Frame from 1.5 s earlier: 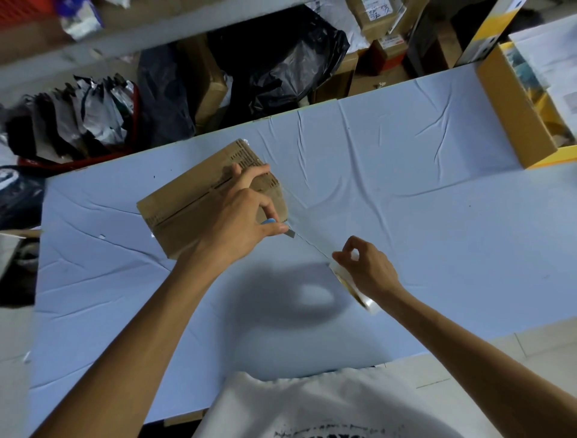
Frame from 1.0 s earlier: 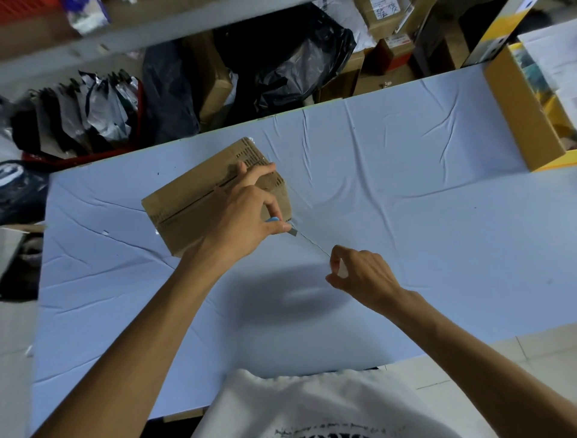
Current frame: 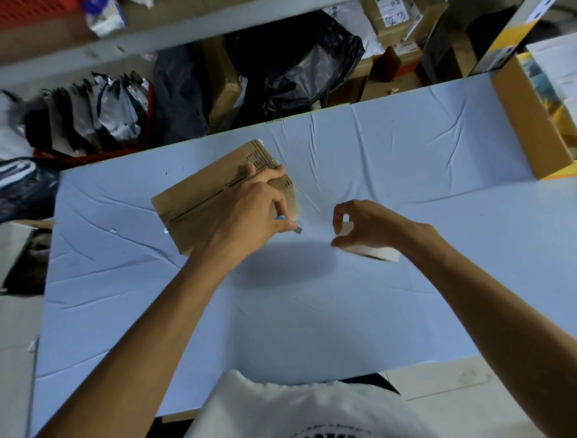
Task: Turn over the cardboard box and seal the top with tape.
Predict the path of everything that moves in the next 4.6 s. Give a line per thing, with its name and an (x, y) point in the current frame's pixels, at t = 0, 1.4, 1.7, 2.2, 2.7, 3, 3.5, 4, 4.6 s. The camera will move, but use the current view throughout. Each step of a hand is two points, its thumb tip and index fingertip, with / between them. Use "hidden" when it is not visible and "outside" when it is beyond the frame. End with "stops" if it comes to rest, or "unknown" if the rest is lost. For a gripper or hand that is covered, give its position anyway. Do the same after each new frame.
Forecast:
roll of clear tape: (370, 246) (363, 227) (364, 239) stops
small blue folding knife: (289, 224) (285, 218) (311, 267) (301, 276) (293, 277) stops
left hand: (293, 226)/(285, 223) (299, 219)/(288, 222) (321, 271)/(307, 266) (316, 282)/(294, 257) (290, 185)/(279, 161) (299, 196)/(282, 168) (295, 197)/(281, 168) (293, 196)/(279, 164) (280, 186)/(278, 168)
right hand: (332, 244)/(338, 232) (345, 266)/(334, 195) (351, 272)/(343, 209) (332, 265)/(339, 197) (307, 196)/(304, 195) (305, 205)/(308, 193) (296, 201)/(301, 193) (306, 204)/(301, 197) (279, 184)/(279, 183)

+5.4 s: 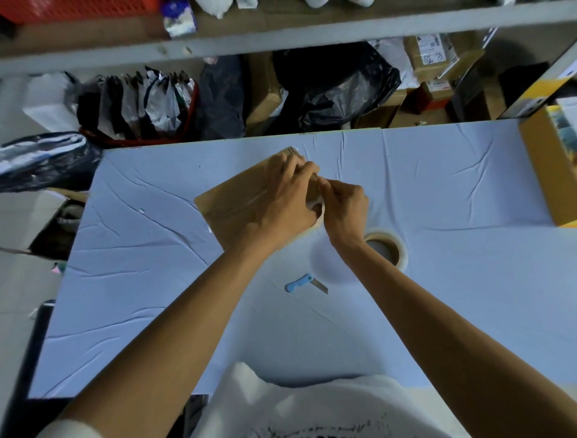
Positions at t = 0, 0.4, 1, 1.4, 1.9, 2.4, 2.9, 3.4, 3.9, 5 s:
brown cardboard box: (257, 202) (265, 214) (247, 204) (250, 207) (248, 225) (251, 237) stops
roll of clear tape: (380, 253) (380, 253) (380, 253) (380, 253) (380, 253) (380, 253) (380, 253) (377, 254) (366, 164) (347, 172)
left hand: (319, 203)/(316, 172) (291, 171)/(299, 153) (251, 153)/(243, 132) (268, 172)/(258, 171) (283, 185)/(278, 174) (277, 193)/(272, 187) (279, 191)/(275, 182) (280, 194)/(281, 174) (345, 164)/(347, 119) (310, 161)/(300, 156)
right hand: (323, 179)/(309, 190) (304, 173)/(309, 179) (272, 238)/(279, 197) (301, 199)/(304, 184) (287, 223)/(292, 189) (291, 224)/(291, 193) (315, 222)/(318, 199) (387, 278)/(376, 267) (360, 196)/(359, 184) (346, 195)/(343, 177)

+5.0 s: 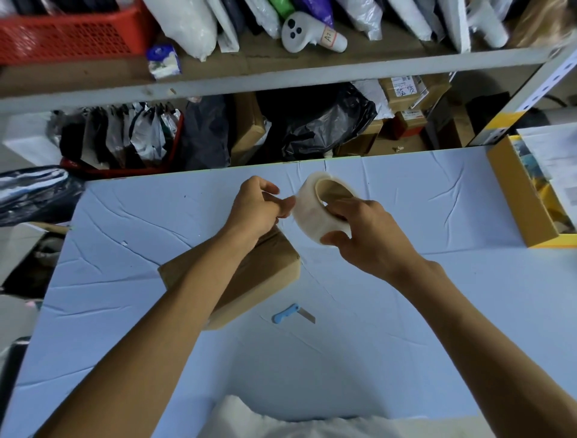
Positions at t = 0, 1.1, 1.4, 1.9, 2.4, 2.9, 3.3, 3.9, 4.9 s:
roll of clear tape: (326, 209) (346, 256) (343, 269) (351, 285) (329, 286) (322, 284) (321, 286) (319, 284) (323, 286)
left hand: (292, 198)/(282, 192) (283, 183)/(280, 193) (279, 184)/(276, 191) (264, 179)/(264, 187) (267, 190)/(262, 191) (266, 200)/(262, 197) (266, 203)/(262, 198) (265, 207)/(259, 192) (265, 213)/(283, 210)
right hand: (327, 231)/(323, 214) (321, 221)/(345, 245) (327, 247)/(337, 262) (331, 239)/(351, 264) (311, 248)/(350, 271) (306, 250)/(342, 272) (305, 252)/(341, 275) stops

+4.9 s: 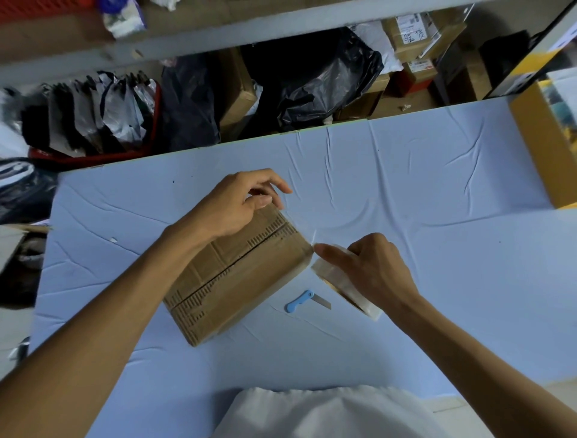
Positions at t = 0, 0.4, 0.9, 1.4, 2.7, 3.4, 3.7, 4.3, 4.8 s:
brown cardboard box: (238, 273) (237, 273) (237, 240) (232, 238) (233, 231) stops
roll of clear tape: (349, 283) (349, 287) (338, 264) (339, 271) (367, 269) (371, 288) (376, 289) stops
left hand: (268, 197)/(290, 193) (285, 248)/(289, 215) (281, 205)/(299, 194) (277, 196)/(305, 204) (295, 221)/(305, 199) (293, 220)/(305, 202) (295, 223)/(313, 191) (319, 297)/(314, 282) (312, 292)/(304, 294)
right hand: (317, 241)/(366, 264) (318, 243)/(364, 268) (319, 237)/(345, 263) (308, 231)/(348, 250) (344, 247)/(368, 263) (352, 261)/(353, 264) (349, 258)/(350, 259) stops

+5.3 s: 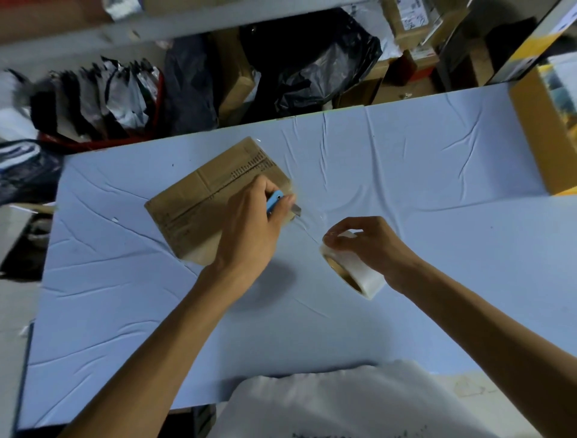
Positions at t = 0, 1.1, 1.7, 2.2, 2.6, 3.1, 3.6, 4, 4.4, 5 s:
roll of clear tape: (354, 266) (353, 260) (362, 271) (359, 273) (360, 268) (371, 231) (370, 240) stops
small blue folding knife: (281, 201) (285, 198) (291, 208) (290, 223) (287, 224) (293, 264) (290, 280) (283, 283) stops
left hand: (293, 193)/(277, 204) (294, 191)/(289, 194) (299, 200)/(288, 205) (302, 214)/(290, 222) (300, 215)/(287, 224) (299, 260)/(284, 269) (293, 284)/(280, 260) (290, 176)/(282, 147) (298, 190)/(291, 165) (297, 191)/(291, 174)
right hand: (324, 237)/(327, 238) (325, 220)/(325, 228) (339, 242)/(337, 249) (335, 243)/(336, 249) (333, 247)/(339, 226) (345, 238)/(364, 213) (337, 263)/(358, 227) (302, 171)/(298, 179) (296, 191)/(294, 190) (303, 198)/(307, 187)

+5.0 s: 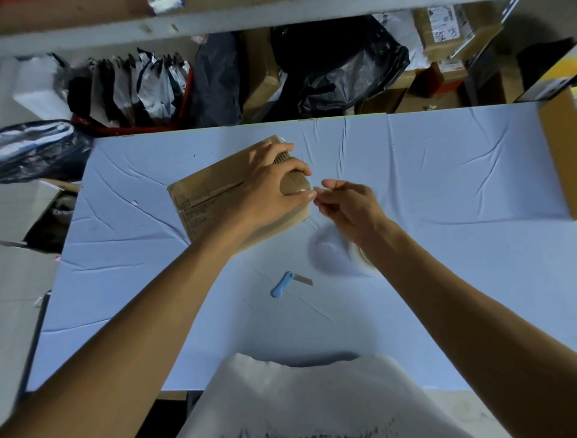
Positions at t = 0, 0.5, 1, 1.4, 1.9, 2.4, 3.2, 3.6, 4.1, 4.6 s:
brown cardboard box: (238, 194) (241, 196) (239, 198) (239, 197) (243, 198) (257, 192) (262, 196) (255, 189) (251, 198) (248, 168)
left hand: (313, 189)/(309, 173) (307, 191)/(307, 181) (313, 195)/(303, 186) (318, 198)/(306, 163) (207, 189)/(195, 204) (220, 174)/(207, 184) (225, 188)/(205, 187) (215, 189)/(191, 173) (183, 177)/(177, 199) (200, 212)/(190, 176)
right hand: (317, 197)/(323, 186) (322, 205)/(326, 201) (330, 211)/(314, 203) (329, 201)/(316, 191) (290, 163)/(294, 157) (299, 175)/(307, 164) (307, 192)/(317, 178) (300, 190)/(313, 172) (301, 158)/(305, 183) (304, 200)/(311, 178)

